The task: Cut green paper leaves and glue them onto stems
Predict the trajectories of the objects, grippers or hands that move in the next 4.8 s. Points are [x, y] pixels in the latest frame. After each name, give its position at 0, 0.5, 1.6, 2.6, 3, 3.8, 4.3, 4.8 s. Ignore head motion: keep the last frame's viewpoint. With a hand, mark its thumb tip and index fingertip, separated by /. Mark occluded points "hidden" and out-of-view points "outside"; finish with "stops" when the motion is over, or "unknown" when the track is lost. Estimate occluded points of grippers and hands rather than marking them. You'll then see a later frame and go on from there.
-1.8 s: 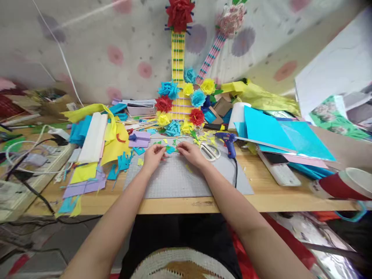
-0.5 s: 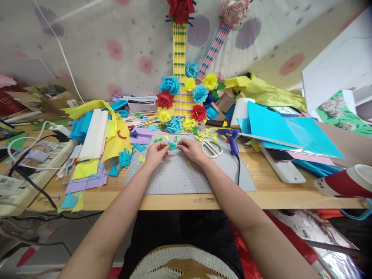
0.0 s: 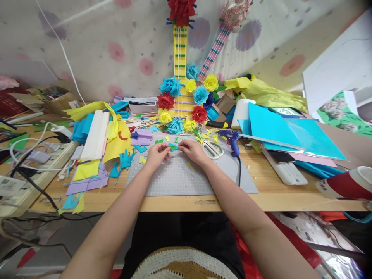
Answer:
small green paper leaf: [174, 145] [173, 145] [170, 144] [181, 147] stops
left hand: [174, 148]/[170, 147] [175, 148]/[173, 149] [152, 143]/[152, 141] [164, 143]/[161, 145] [166, 141]/[164, 141] [140, 114]/[135, 113] [141, 117]/[137, 114] [143, 119]/[142, 117]
right hand: [179, 147]/[178, 148] [178, 148]/[177, 149] [179, 147]/[177, 148] [185, 141]/[186, 143] [188, 144]/[187, 143] [192, 140]/[192, 141] [191, 141]/[190, 142] [191, 141]/[188, 141]

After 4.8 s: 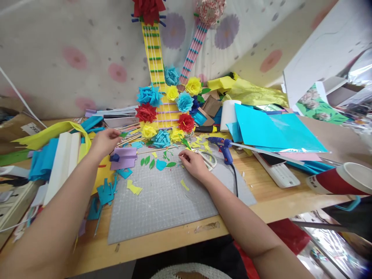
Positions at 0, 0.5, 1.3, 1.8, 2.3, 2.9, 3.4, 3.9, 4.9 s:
white-handled scissors: [206, 158] [206, 158] [206, 158] [206, 158] [206, 158] [206, 158] [206, 158] [199, 158] [188, 163]
green paper piece: [124, 134] [167, 163] [141, 147] [142, 147] [136, 147] [170, 162] [159, 161] [161, 162] [163, 162]
left hand: [123, 138]/[121, 136] [163, 161]/[162, 161] [140, 150]/[141, 142] [138, 148]/[139, 144] [137, 150]/[130, 145] [173, 163]/[165, 159] [163, 162]/[154, 156] [166, 163]/[157, 158] [164, 164]/[156, 164]
right hand: [181, 157]/[178, 157] [173, 164]/[172, 161] [177, 162]/[176, 158] [178, 161]/[177, 158] [178, 162]/[176, 159] [176, 162]/[176, 159] [195, 159]/[196, 163] [203, 164]/[206, 156] [184, 168]/[190, 162]

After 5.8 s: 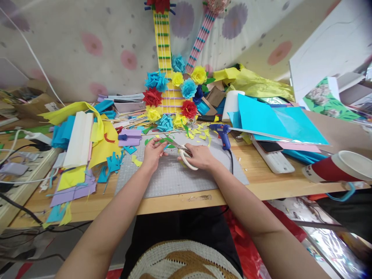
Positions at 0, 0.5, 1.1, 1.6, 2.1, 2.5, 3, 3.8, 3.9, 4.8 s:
white-handled scissors: [184, 153] [184, 153] [186, 153] [187, 153] [187, 153] [187, 153] [187, 153] [189, 138] [188, 138] [202, 138]
green paper piece: [167, 140] [165, 140] [165, 140] [166, 140] [167, 141] [169, 141] [171, 143] [176, 146] [177, 146] [145, 131]
left hand: [169, 142]/[162, 140] [169, 142]/[162, 140] [168, 142]/[161, 140] [168, 142]/[161, 141] [167, 142]/[162, 141] [169, 144]/[166, 142] [171, 144]/[167, 143] [177, 146]/[177, 144] [175, 143]/[176, 142] [148, 134]/[143, 138]
right hand: [179, 157]/[186, 153] [179, 157]/[188, 154] [181, 157]/[189, 155] [182, 158]/[190, 156] [182, 158]/[191, 156] [182, 159]/[190, 155] [183, 157]/[191, 156] [179, 148]/[184, 147] [179, 148]/[185, 146] [200, 143]/[208, 142]

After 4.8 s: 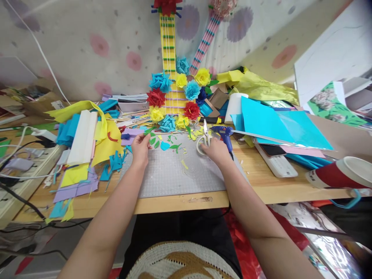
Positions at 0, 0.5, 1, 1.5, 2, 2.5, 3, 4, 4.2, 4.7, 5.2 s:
green paper piece: [149, 131] [153, 136] [151, 134] [146, 131] [152, 133] [155, 136] [159, 137] [165, 141] [165, 140] [167, 142] [170, 142]
left hand: [151, 134]/[146, 137] [154, 133]/[152, 136] [152, 136]/[149, 133] [148, 133]/[142, 131] [154, 135]/[147, 134] [157, 137]/[150, 135] [162, 138]/[155, 137] [167, 143]/[162, 140] [167, 142]/[162, 140] [167, 142]/[164, 141] [171, 143]/[167, 144]
right hand: [202, 144]/[210, 143] [198, 142]/[201, 138] [177, 148]/[177, 145] [184, 143]/[179, 141] [184, 144]/[181, 145] [185, 145]/[181, 144] [188, 142]/[188, 140] [192, 134]/[190, 138] [195, 135]/[196, 139] [220, 141]/[231, 142] [218, 133]/[221, 134]

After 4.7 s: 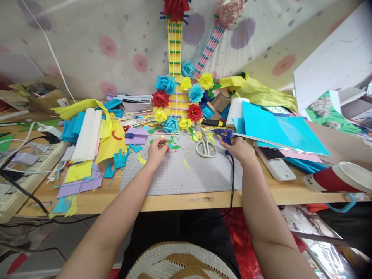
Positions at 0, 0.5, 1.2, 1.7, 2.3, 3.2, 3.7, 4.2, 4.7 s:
blue hot glue gun: [226, 136] [229, 132] [196, 143] [196, 144] [196, 143] [222, 135] stops
green paper piece: [170, 142] [173, 143] [174, 144] [174, 145] [174, 144] [170, 141] [170, 141] [148, 128] [145, 129]
left hand: [171, 142]/[167, 141] [175, 143]/[170, 144] [173, 141]/[169, 144] [172, 142]/[169, 144] [172, 143]/[169, 144] [170, 141]/[166, 142] [170, 140]/[166, 142] [146, 131]/[146, 130] [128, 126]/[126, 125]
right hand: [221, 143]/[232, 144] [220, 135]/[223, 137] [190, 148]/[191, 146] [189, 149]/[190, 147] [189, 148]/[191, 148] [216, 138]/[220, 138] [214, 138]/[220, 137] [219, 147]/[227, 140] [233, 151]/[232, 145]

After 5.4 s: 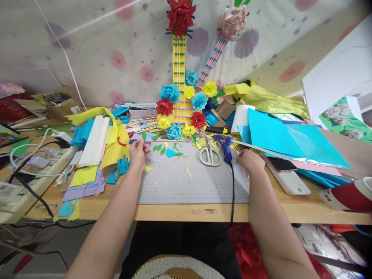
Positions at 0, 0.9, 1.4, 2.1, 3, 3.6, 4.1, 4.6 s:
green paper piece: [144, 136] [141, 135] [156, 133] [155, 136] [163, 139] [173, 143] hidden hidden
left hand: [143, 136]/[141, 142] [140, 137]/[143, 135] [156, 138]/[154, 138] [155, 139]/[152, 140] [164, 146]/[163, 144] [171, 156]/[172, 146] [167, 153]/[164, 142] [160, 143]/[158, 143]
right hand: [240, 158]/[239, 156] [239, 156]/[238, 154] [240, 154]/[238, 152] [242, 154]/[241, 151] [209, 161]/[204, 162] [178, 154]/[175, 154] [182, 140]/[178, 141] [189, 137]/[187, 138]

